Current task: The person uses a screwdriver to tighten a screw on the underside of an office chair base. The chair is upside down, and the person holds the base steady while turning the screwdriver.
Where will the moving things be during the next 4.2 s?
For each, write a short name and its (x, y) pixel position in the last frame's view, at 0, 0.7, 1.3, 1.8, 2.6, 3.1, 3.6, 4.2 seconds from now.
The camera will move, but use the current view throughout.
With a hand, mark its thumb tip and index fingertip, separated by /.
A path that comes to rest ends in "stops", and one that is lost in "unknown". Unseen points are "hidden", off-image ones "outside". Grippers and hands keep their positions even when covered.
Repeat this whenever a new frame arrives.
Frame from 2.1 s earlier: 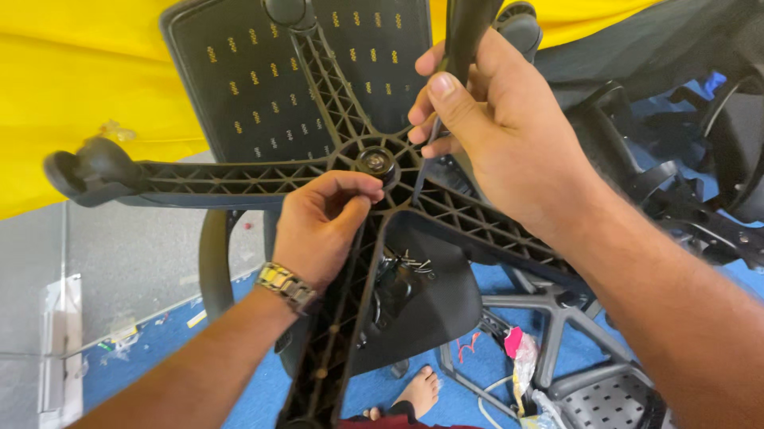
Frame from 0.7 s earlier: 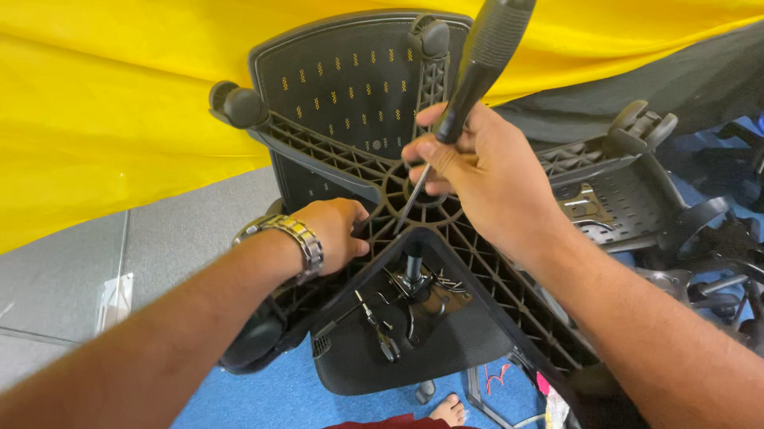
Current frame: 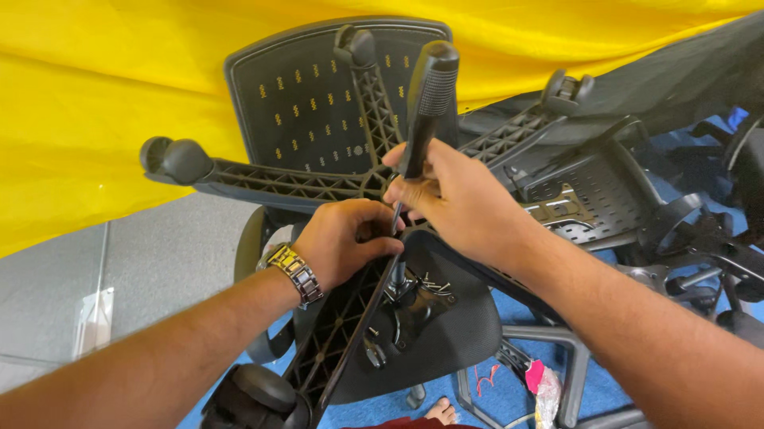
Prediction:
black-handled screwdriver: (421, 133) (404, 121) (397, 113) (387, 113) (388, 115) (382, 122) (390, 114) (398, 109)
left hand: (397, 249)/(395, 227) (405, 232)/(404, 215) (395, 238)/(393, 227) (389, 236)/(383, 226) (390, 244)/(389, 233) (394, 246)/(390, 235) (393, 243)/(394, 234) (391, 241)/(395, 228)
right hand: (398, 187)/(395, 163) (397, 165)/(386, 151) (391, 157)/(371, 134) (378, 155)/(367, 151) (384, 165)/(379, 142) (378, 180)/(372, 154) (378, 167)/(369, 150) (391, 156)/(370, 136)

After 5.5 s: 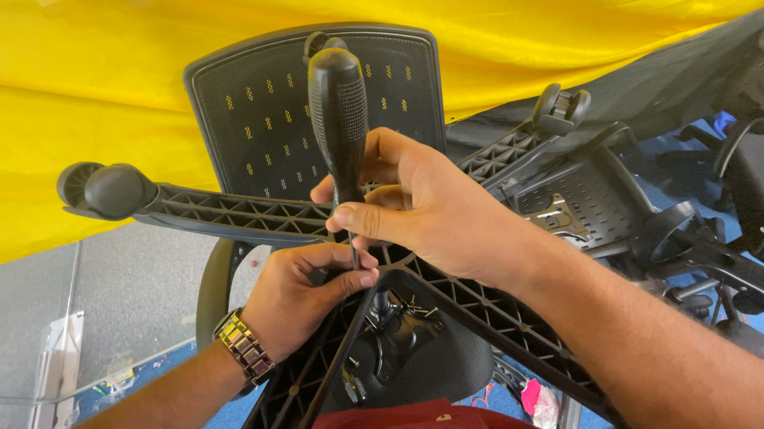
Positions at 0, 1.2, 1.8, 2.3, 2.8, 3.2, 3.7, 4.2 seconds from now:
black-handled screwdriver: (344, 153) (347, 149) (342, 147) (344, 153) (348, 156) (339, 149) (327, 146) (340, 144)
right hand: (345, 214)/(335, 181) (345, 206)/(333, 179) (345, 202)/(318, 170) (335, 210)/(320, 189) (336, 218)/(328, 198) (339, 212)/(322, 188) (340, 208)/(315, 180) (342, 199)/(324, 179)

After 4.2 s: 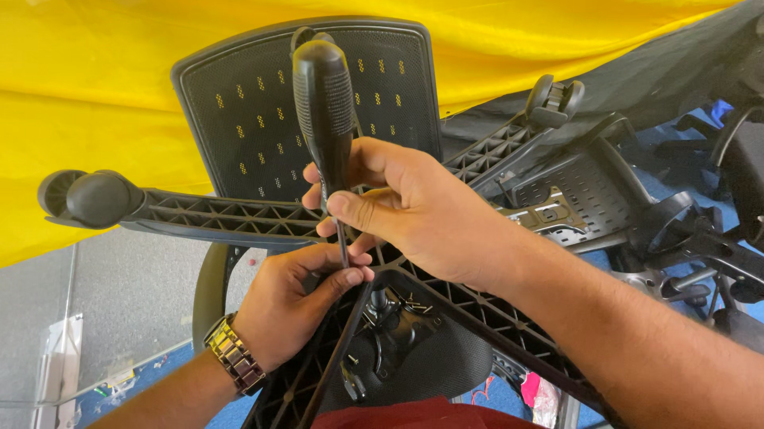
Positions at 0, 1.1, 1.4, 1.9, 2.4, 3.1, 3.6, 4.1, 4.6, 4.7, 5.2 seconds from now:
black-handled screwdriver: (330, 145) (338, 149) (327, 149) (325, 150) (321, 152) (314, 152) (306, 155) (315, 148) (313, 147) (317, 153) (327, 149)
right hand: (332, 202)/(315, 182) (327, 215)/(318, 189) (322, 215)/(309, 196) (317, 217)/(317, 200) (325, 220)/(319, 203) (321, 218)/(320, 205) (312, 224)/(321, 203) (328, 206)/(315, 189) (326, 216)/(305, 188) (311, 229)/(316, 199) (318, 221)/(322, 199)

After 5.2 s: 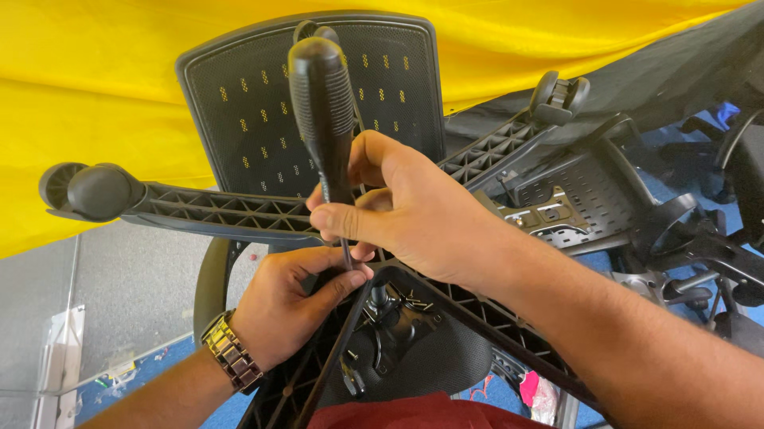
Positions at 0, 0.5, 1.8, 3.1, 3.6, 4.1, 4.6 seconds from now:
black-handled screwdriver: (330, 143) (329, 140) (324, 144) (322, 146) (324, 148) (320, 157) (322, 162)
left hand: (358, 278)/(365, 264) (357, 277)/(364, 267) (358, 278)/(365, 269) (360, 281)/(363, 267) (361, 281)/(365, 265) (354, 279)/(358, 270) (347, 290)/(353, 275)
right hand: (319, 217)/(324, 194) (327, 206)/(305, 170) (319, 210)/(305, 185) (319, 212)/(317, 194) (319, 219)/(321, 196) (319, 214)/(312, 194) (304, 222)/(294, 203)

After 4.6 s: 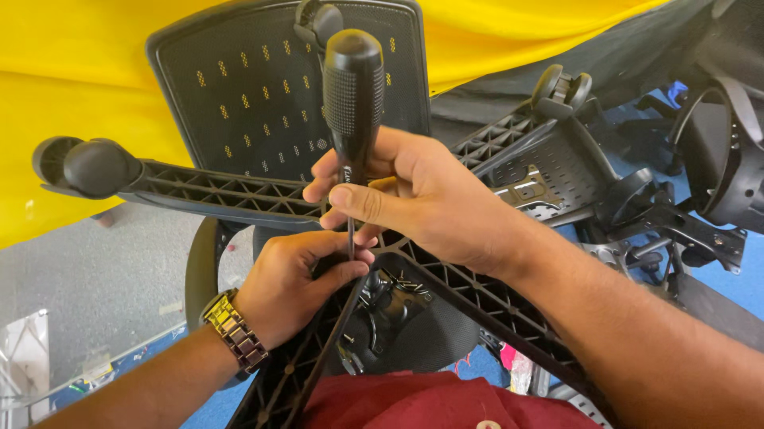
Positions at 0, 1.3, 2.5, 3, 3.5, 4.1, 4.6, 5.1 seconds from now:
black-handled screwdriver: (353, 136) (337, 154) (292, 140) (322, 133) (327, 138) (350, 143) (340, 137) (343, 133)
left hand: (360, 268)/(364, 254) (347, 270)/(349, 255) (348, 275)/(350, 263) (343, 268)/(353, 255) (345, 270)/(354, 259) stops
right hand: (340, 194)/(322, 178) (313, 217)/(305, 193) (300, 199)/(274, 177) (330, 194)/(303, 170) (326, 191)/(306, 168) (317, 205)/(313, 181) (324, 197)/(307, 169) (322, 190)/(295, 173)

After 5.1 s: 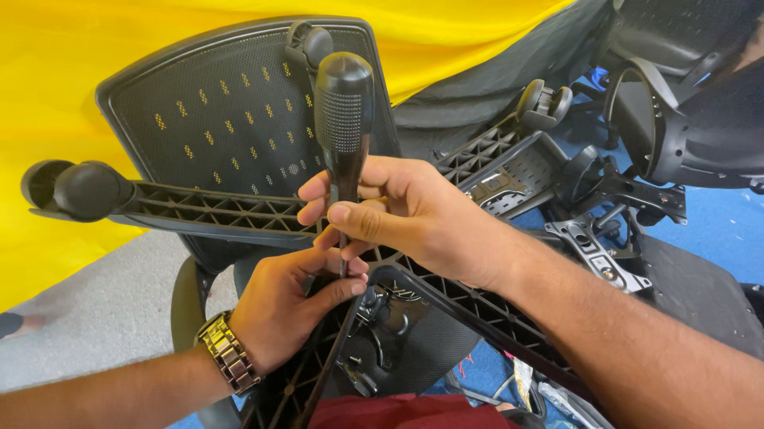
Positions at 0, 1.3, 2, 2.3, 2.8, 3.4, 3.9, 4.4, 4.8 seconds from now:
black-handled screwdriver: (344, 155) (344, 144) (347, 146) (317, 171) (324, 160) (334, 154) (316, 155) (324, 155) (325, 149)
right hand: (335, 211)/(302, 199) (336, 203)/(304, 187) (342, 203)/(301, 177) (315, 243)/(297, 218) (316, 229)/(306, 206) (342, 215)/(317, 194) (341, 220)/(310, 197) (335, 214)/(309, 202) (343, 206)/(313, 196)

